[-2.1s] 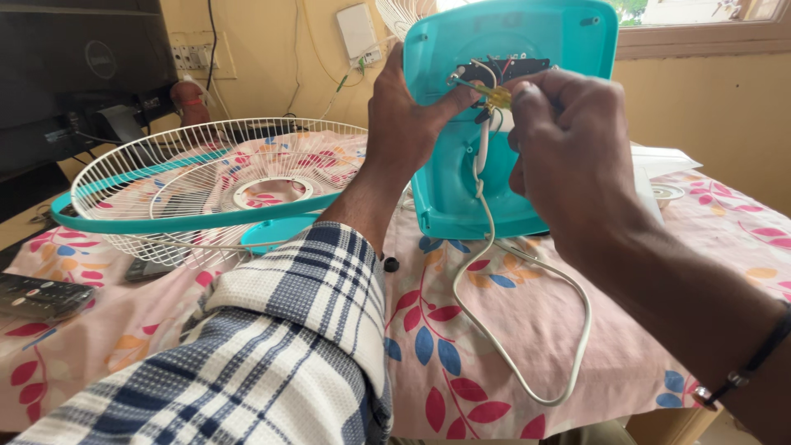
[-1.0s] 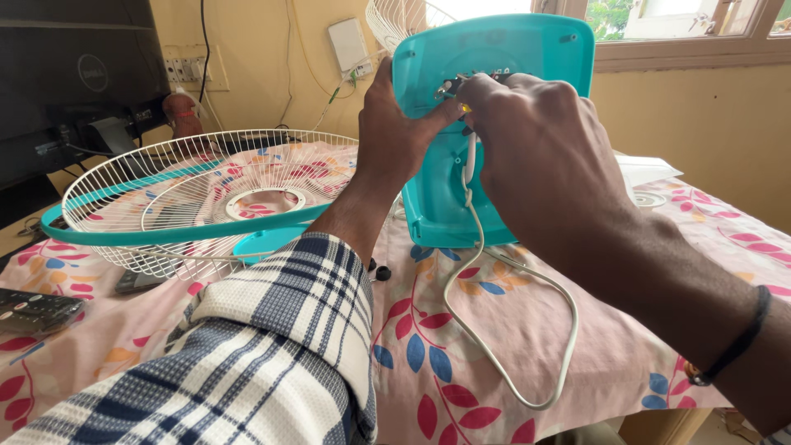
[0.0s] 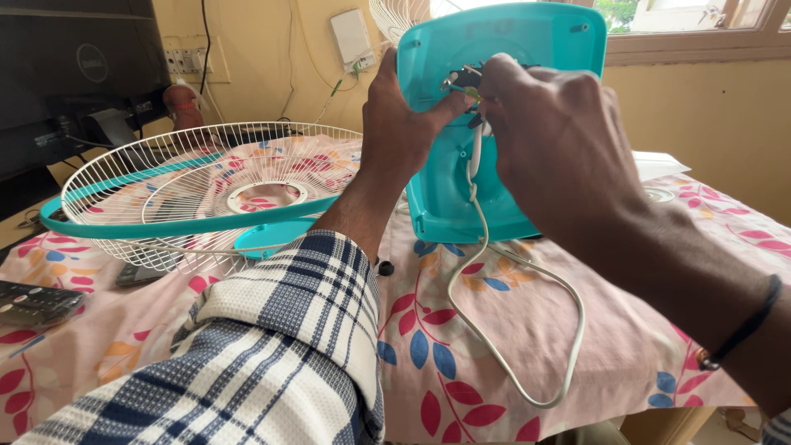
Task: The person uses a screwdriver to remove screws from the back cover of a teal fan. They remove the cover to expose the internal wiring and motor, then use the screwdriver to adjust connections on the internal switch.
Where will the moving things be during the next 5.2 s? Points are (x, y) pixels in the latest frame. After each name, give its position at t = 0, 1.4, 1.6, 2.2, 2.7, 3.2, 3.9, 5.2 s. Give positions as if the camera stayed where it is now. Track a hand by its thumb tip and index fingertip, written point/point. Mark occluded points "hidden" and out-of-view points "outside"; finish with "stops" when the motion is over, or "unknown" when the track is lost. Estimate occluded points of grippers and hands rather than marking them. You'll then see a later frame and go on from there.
yellow-handled screwdriver: (475, 95) (479, 93) (483, 99) (479, 95) (486, 98) (492, 104) (485, 122) (484, 111)
right hand: (485, 101)/(490, 100) (496, 96)/(490, 85) (483, 110)/(473, 91) (496, 100)/(485, 99) (478, 104)/(476, 99) (478, 108)/(468, 86) (482, 154)/(468, 132) (491, 125)/(477, 109)

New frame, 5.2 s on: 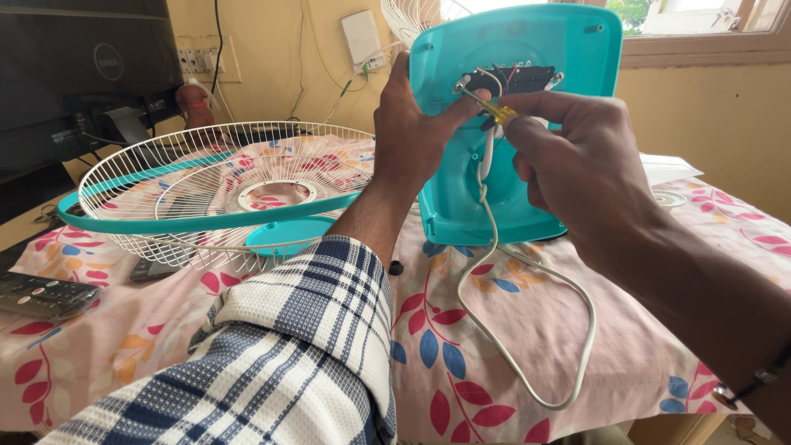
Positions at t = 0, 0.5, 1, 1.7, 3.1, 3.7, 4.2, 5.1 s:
yellow-handled screwdriver: (501, 112) (506, 103) (509, 101) (515, 83) (525, 115) (515, 119) (516, 106) (524, 88)
right hand: (507, 127)/(493, 111) (519, 113)/(502, 98) (507, 109)/(489, 77) (511, 88)/(498, 80) (527, 141)/(523, 112) (533, 134)/(510, 129) (536, 110)/(515, 108) (523, 80)/(515, 52)

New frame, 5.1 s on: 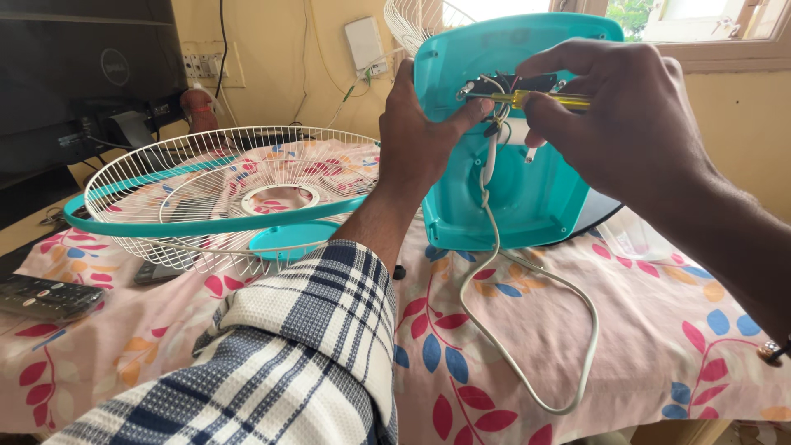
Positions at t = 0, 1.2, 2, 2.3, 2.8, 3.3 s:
right hand: (523, 91)/(515, 63) (513, 97)/(515, 96) (509, 110)/(495, 96) (527, 116)/(508, 98) (522, 116)/(516, 99) (525, 109)/(504, 93)

